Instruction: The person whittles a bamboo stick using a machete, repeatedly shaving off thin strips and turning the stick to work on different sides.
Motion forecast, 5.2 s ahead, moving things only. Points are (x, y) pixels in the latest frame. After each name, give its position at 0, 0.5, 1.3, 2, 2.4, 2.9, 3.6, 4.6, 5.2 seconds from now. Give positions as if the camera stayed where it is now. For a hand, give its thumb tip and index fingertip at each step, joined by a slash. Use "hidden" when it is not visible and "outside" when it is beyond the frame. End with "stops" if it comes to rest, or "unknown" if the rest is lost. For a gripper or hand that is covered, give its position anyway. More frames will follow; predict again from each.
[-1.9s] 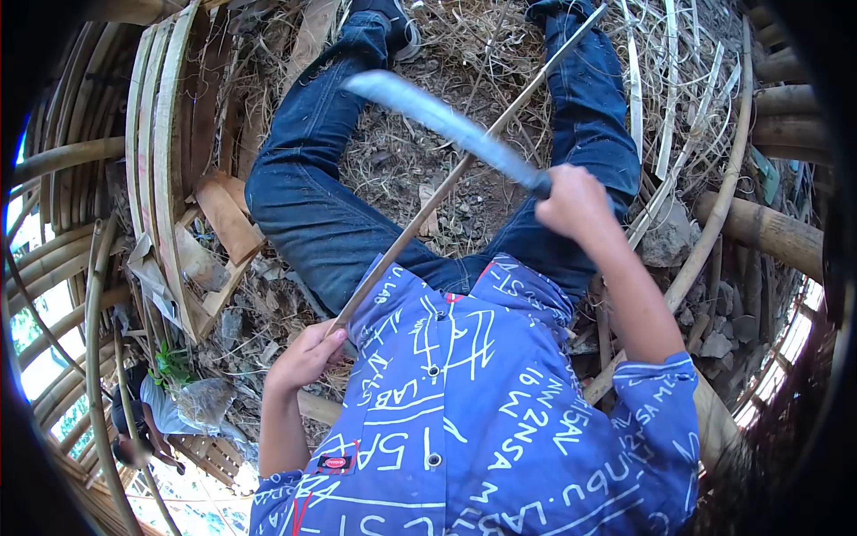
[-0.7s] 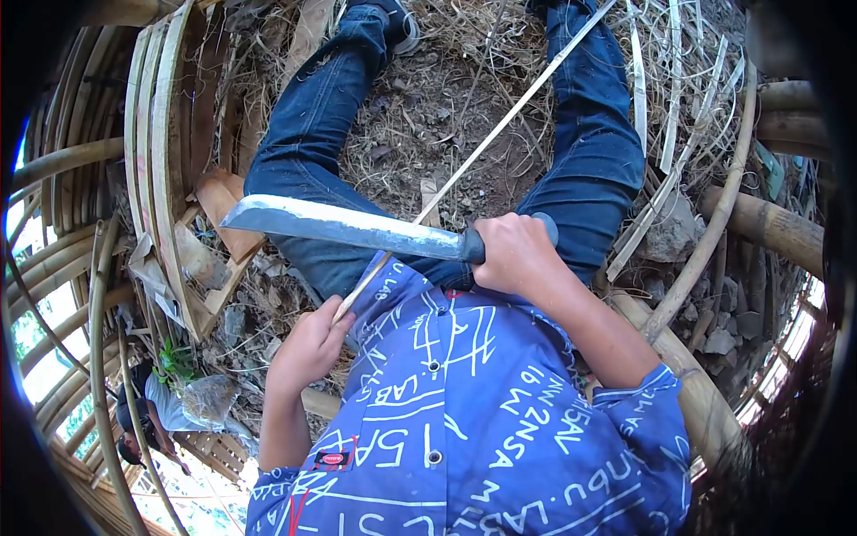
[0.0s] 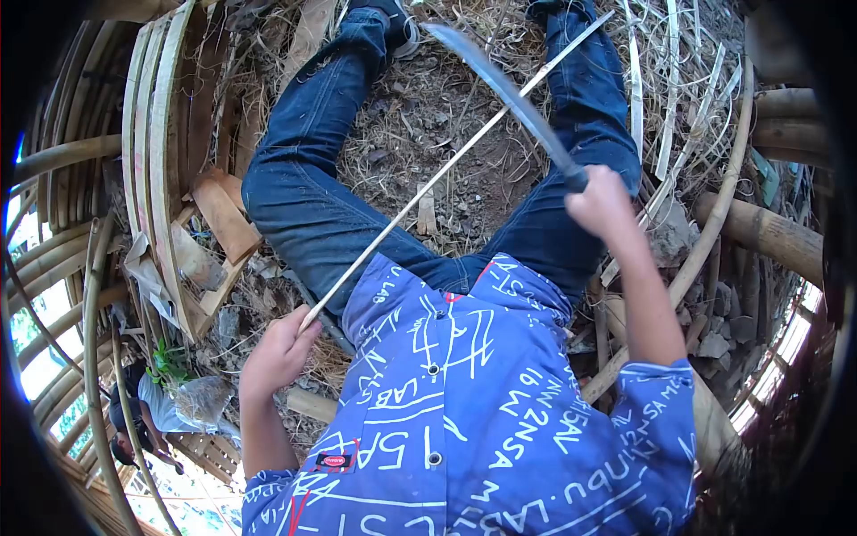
machete with dark handle: (522, 107) (397, 205) (456, 166) (438, 169) (454, 119) (521, 107) (504, 99) (501, 58) (482, 38)
long flat bamboo stick: (449, 165) (451, 166) (446, 177) (440, 184) (436, 169) (424, 167) (410, 164) (370, 174) (328, 180)
left hand: (317, 321)/(309, 327) (328, 317)/(321, 322) (324, 321)/(317, 326) (310, 329)/(301, 333) (298, 324)/(291, 327) (273, 334)/(271, 345) (255, 338)/(247, 352) (244, 356)/(239, 371) (192, 391)/(171, 394)
right hand: (578, 191)/(578, 182) (492, 242)/(495, 235) (551, 223)/(555, 219) (533, 232)/(541, 220) (542, 187)/(542, 175) (594, 181)/(594, 173) (575, 170)/(578, 164) (567, 154)/(569, 146) (537, 197)/(549, 197)

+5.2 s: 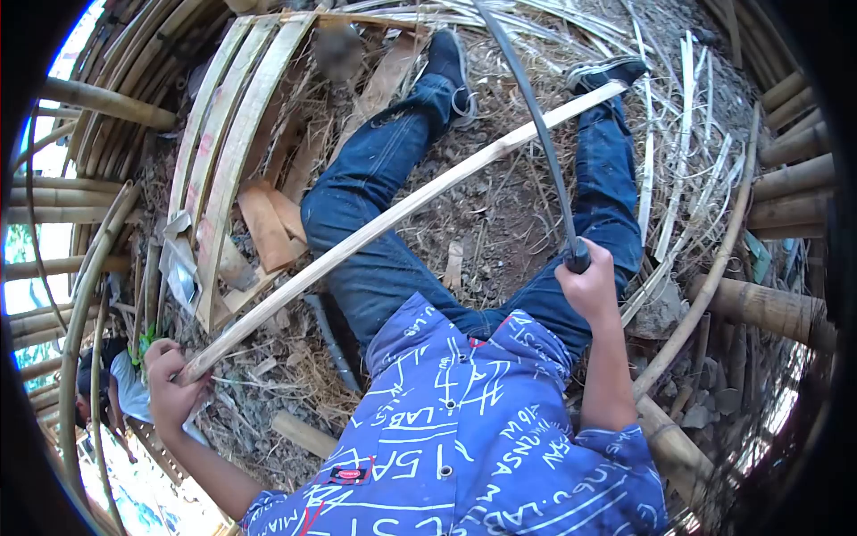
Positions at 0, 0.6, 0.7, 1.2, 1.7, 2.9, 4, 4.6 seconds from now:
machete with dark handle: (542, 131) (517, 155) (521, 143) (527, 145) (479, 197) (467, 215) (476, 173) (446, 194)
long flat bamboo stick: (388, 218) (148, 155) (151, 185) (522, 187) (512, 199) (486, 219) (474, 217) (476, 219)
left hand: (204, 375)/(182, 370) (126, 367)/(126, 364) (138, 350)/(139, 353) (376, 315)/(366, 313) (391, 294)/(373, 303) (393, 297)/(372, 298) (354, 312)/(333, 316) (389, 296)/(365, 294)
right hand: (563, 259)/(572, 261) (551, 275)/(559, 272) (550, 275)/(560, 273) (550, 284)/(563, 285) (517, 298)/(527, 294) (530, 273)/(534, 268) (517, 259)/(518, 249) (515, 266)/(516, 256)

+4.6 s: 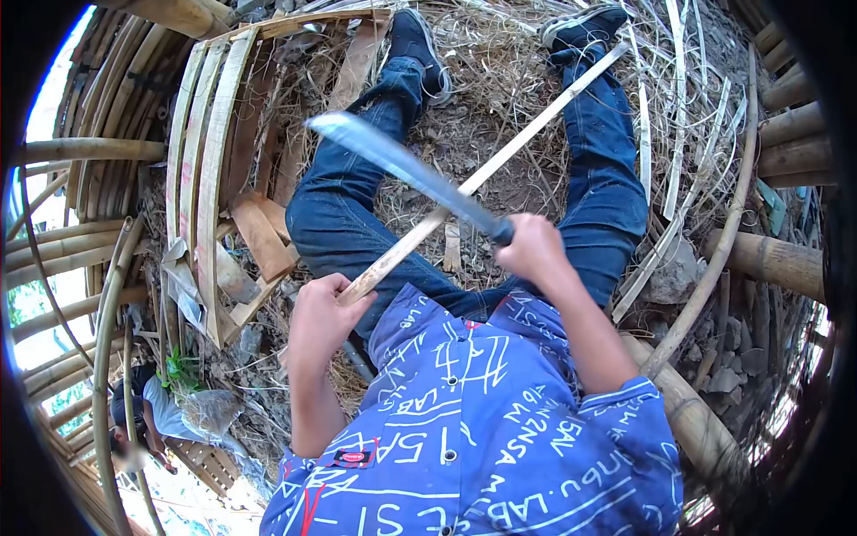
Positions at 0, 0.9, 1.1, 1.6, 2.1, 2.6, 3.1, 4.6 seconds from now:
machete with dark handle: (422, 178) (519, 97) (522, 96) (355, 225) (463, 124) (519, 86) (467, 117) (347, 247)
long flat bamboo stick: (453, 201) (442, 189) (444, 190) (462, 185) (449, 184) (431, 181) (427, 182) (458, 190)
left hand: (372, 293)/(350, 294) (312, 326)/(301, 329) (311, 326)/(301, 327) (359, 296)/(341, 296) (334, 306)/(322, 307) (295, 327)/(285, 326) (272, 325)/(262, 332) (329, 334)/(313, 344)
right hand: (504, 244)/(506, 233) (563, 171)/(567, 169) (555, 173)/(559, 172) (447, 274)/(450, 265) (531, 197)/(532, 194) (564, 158)/(569, 154) (540, 179)/(543, 170) (445, 301)/(444, 282)

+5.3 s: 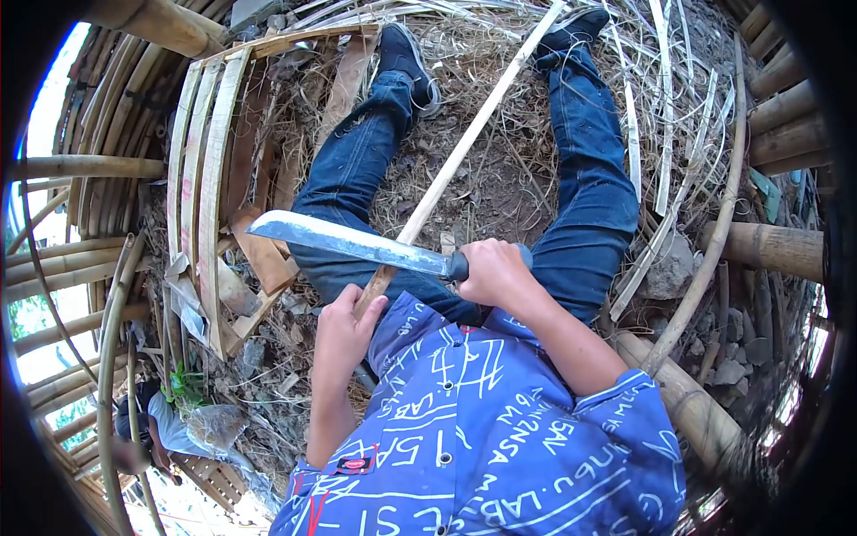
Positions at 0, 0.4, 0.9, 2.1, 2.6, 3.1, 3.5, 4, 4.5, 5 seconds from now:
machete with dark handle: (375, 248) (447, 174) (384, 212) (436, 158) (402, 181) (432, 151) (427, 150) (421, 143) (408, 163) (431, 162)
long flat bamboo stick: (453, 163) (441, 172) (459, 170) (450, 186) (439, 185) (414, 175) (409, 179) (407, 176) (426, 163) (458, 180)
left hand: (383, 294)/(364, 304) (367, 310)/(348, 321) (369, 307)/(345, 319) (336, 325)/(311, 335) (313, 332)/(292, 342) (296, 331)/(277, 343) (297, 334)/(273, 347) (288, 328)/(265, 339) (279, 338)/(258, 347) (302, 323)/(271, 331)
right hand: (468, 277)/(472, 265) (527, 225)/(528, 217) (481, 251)/(481, 241) (507, 235)/(508, 226) (484, 247)/(486, 237) (505, 219)/(504, 210) (499, 217)/(499, 208) (493, 214)/(493, 205) (487, 239)/(490, 231) (500, 243)/(503, 233)

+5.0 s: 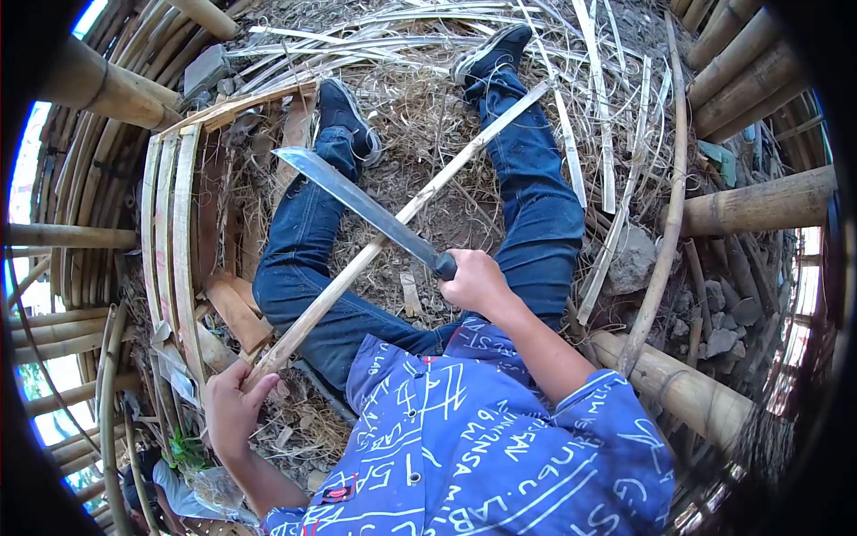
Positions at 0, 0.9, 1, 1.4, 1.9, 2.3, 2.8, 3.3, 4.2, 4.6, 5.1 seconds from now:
machete with dark handle: (371, 212) (390, 180) (357, 212) (357, 212) (420, 150) (405, 166) (371, 174) (343, 182) (342, 195) (358, 188) (327, 191)
long flat bamboo stick: (395, 225) (371, 218) (382, 221) (371, 218) (364, 223) (349, 227) (342, 223) (332, 226) (293, 280) (292, 273) (286, 270)
left hand: (275, 373)/(250, 383) (261, 380)/(238, 393) (257, 368)/(235, 387) (239, 354)/(227, 380) (226, 363)/(228, 386) (211, 356)/(211, 379) (210, 371)/(208, 392) (203, 390)/(200, 416) (177, 448)/(176, 474) (175, 444)/(174, 469) (166, 439)/(168, 466)
right hand: (446, 276)/(448, 266) (461, 239)/(462, 226) (447, 261)/(446, 248) (448, 261)/(446, 251) (474, 217)/(475, 213) (464, 229)/(462, 219) (441, 234)/(442, 225) (416, 242)/(418, 234) (416, 246)/(416, 238) (421, 246)/(419, 237) (403, 241)/(404, 235)

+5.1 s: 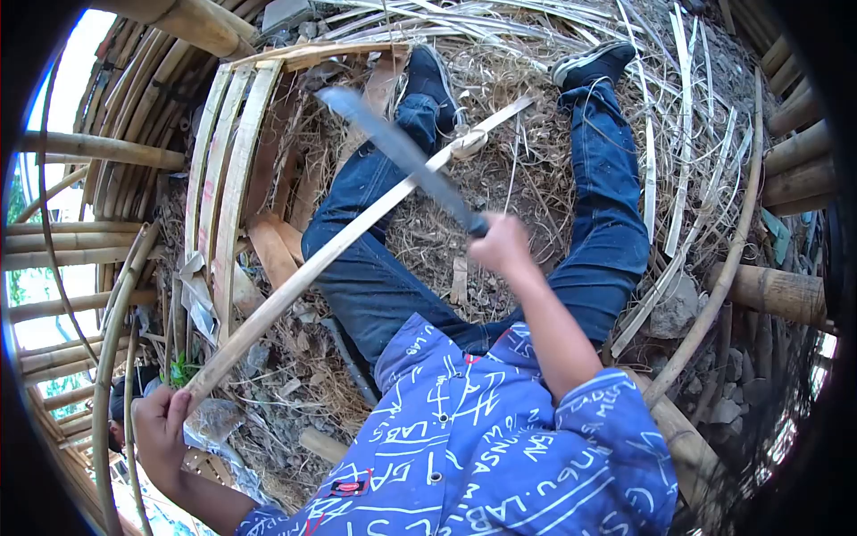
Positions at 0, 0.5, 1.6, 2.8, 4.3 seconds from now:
machete with dark handle: (408, 159) (432, 161) (418, 181) (362, 231) (424, 187)
long flat bamboo stick: (351, 233) (343, 235) (342, 248) (385, 267) (360, 265)
left hand: (179, 385)/(174, 412) (216, 397)/(177, 401) (201, 381)/(185, 394) (359, 336)/(351, 347) (331, 331)/(317, 344)
right hand: (476, 231)/(477, 224) (473, 237)/(475, 232) (459, 268)/(464, 266) (417, 320)/(440, 315) (464, 248)/(489, 258)

